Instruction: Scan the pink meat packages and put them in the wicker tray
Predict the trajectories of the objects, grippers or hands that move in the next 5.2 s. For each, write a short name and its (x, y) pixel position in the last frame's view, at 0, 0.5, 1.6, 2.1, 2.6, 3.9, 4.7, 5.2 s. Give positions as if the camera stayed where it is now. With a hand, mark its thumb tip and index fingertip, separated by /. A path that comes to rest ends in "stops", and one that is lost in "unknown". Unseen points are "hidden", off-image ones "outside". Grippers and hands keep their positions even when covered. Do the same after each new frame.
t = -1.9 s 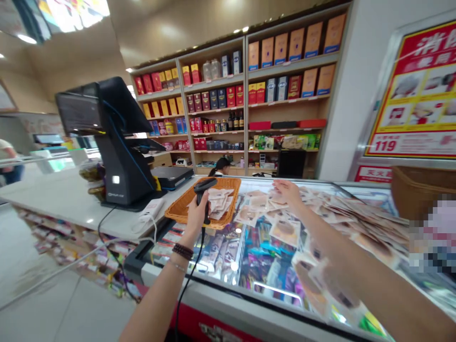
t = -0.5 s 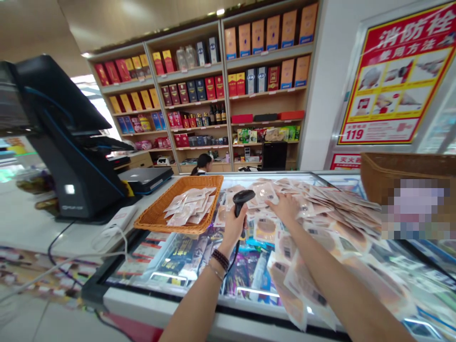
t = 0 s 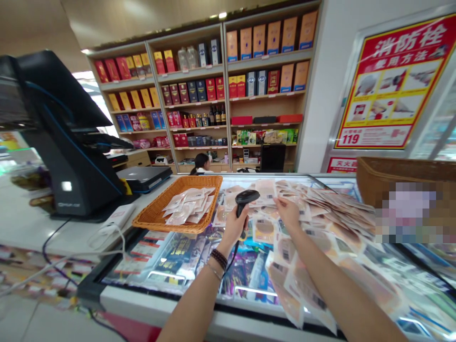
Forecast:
black barcode scanner: (245, 199) (253, 201) (149, 204) (187, 187) (240, 198) (261, 204) (197, 181) (165, 196)
pink meat package: (266, 191) (268, 190) (190, 196) hidden hidden hidden hidden hidden
pink meat package: hidden hidden hidden hidden (271, 196) (277, 190) (243, 176) (193, 196)
left hand: (251, 204)/(246, 213) (258, 207)/(251, 215) (154, 205)/(156, 219) (195, 189)/(192, 201) (245, 199)/(241, 209) (265, 211)/(258, 220) (202, 183)/(201, 197) unknown
right hand: (274, 197)/(272, 200) (276, 194)/(274, 197) (196, 194)/(196, 193) (272, 187)/(270, 185) (265, 200)/(280, 198) (284, 190)/(288, 197) (244, 174)/(252, 178) (199, 195)/(198, 187)

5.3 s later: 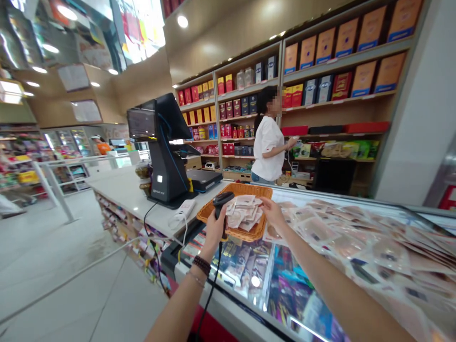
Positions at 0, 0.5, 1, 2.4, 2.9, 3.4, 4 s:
black barcode scanner: (222, 200) (269, 203) (304, 222) (295, 214) (228, 193) (211, 204) (270, 200)
pink meat package: hidden hidden (326, 225) (342, 220) (266, 198) (244, 203) hidden
left hand: (227, 204)/(224, 217) (276, 208)/(269, 219) (311, 230)/(300, 239) (302, 219)/(292, 228) (234, 195)/(231, 205) (217, 204)/(214, 217) (278, 205)/(269, 214)
right hand: (260, 206)/(256, 198) (333, 222)/(332, 216) (328, 232)/(333, 230) (355, 215)/(359, 219) (274, 195)/(280, 195) unknown

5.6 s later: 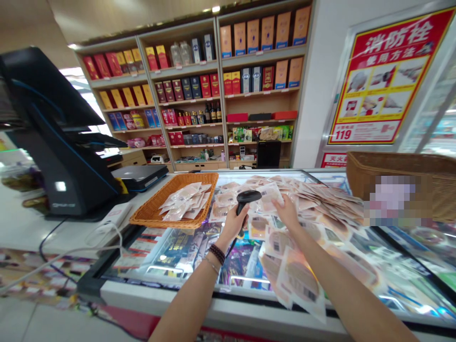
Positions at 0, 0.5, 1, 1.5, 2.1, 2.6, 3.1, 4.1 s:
black barcode scanner: (247, 199) (205, 183) (148, 197) (176, 192) (240, 192) (250, 200) (244, 199) (255, 201)
pink meat package: (269, 197) (227, 196) (183, 196) hidden hidden hidden hidden hidden
pink meat package: hidden hidden hidden hidden hidden (272, 202) (269, 198) (278, 191)
left hand: (251, 203)/(245, 212) (210, 186)/(209, 196) (153, 198)/(156, 210) (182, 195)/(179, 205) (247, 195)/(240, 204) (255, 204)/(248, 211) (249, 202)/(244, 211) (258, 208)/(253, 215)

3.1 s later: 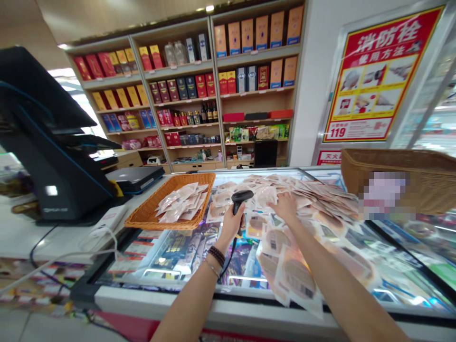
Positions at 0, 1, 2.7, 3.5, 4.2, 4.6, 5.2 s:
black barcode scanner: (241, 199) (251, 200) hidden (243, 192) (247, 197) (258, 201) (255, 199)
pink meat package: (266, 197) (274, 189) (185, 194) hidden hidden hidden hidden
pink meat package: hidden hidden hidden (274, 198) (279, 192) (281, 190) (280, 188)
left hand: (246, 202)/(241, 210) (255, 207)/(250, 214) unknown
right hand: (268, 201)/(274, 198) (274, 190)/(278, 184) (193, 195)/(190, 191) (276, 197)/(278, 196) (286, 191)/(288, 194) (290, 188)/(293, 192) (288, 186)/(292, 190)

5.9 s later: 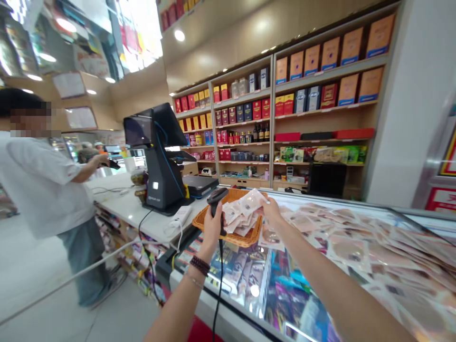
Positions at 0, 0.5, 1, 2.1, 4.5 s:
black barcode scanner: (217, 199) (210, 208) (283, 204) (301, 222) (212, 207)
pink meat package: (250, 202) (240, 207) hidden hidden hidden
pink meat package: hidden hidden (347, 248) (344, 242) (242, 208)
left hand: (223, 201)/(221, 212) (216, 211)/(213, 222) (291, 211)/(282, 220) (310, 228)/(302, 237) (219, 208)/(214, 219)
right hand: (257, 198)/(260, 198) (261, 209)/(260, 203) (360, 238)/(363, 240) (340, 248)/(346, 236) unknown

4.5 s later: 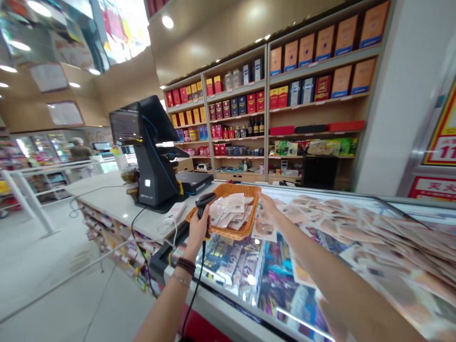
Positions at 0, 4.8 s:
black barcode scanner: (204, 202) (284, 220)
left hand: (211, 204)/(207, 215) (290, 226)/(281, 236)

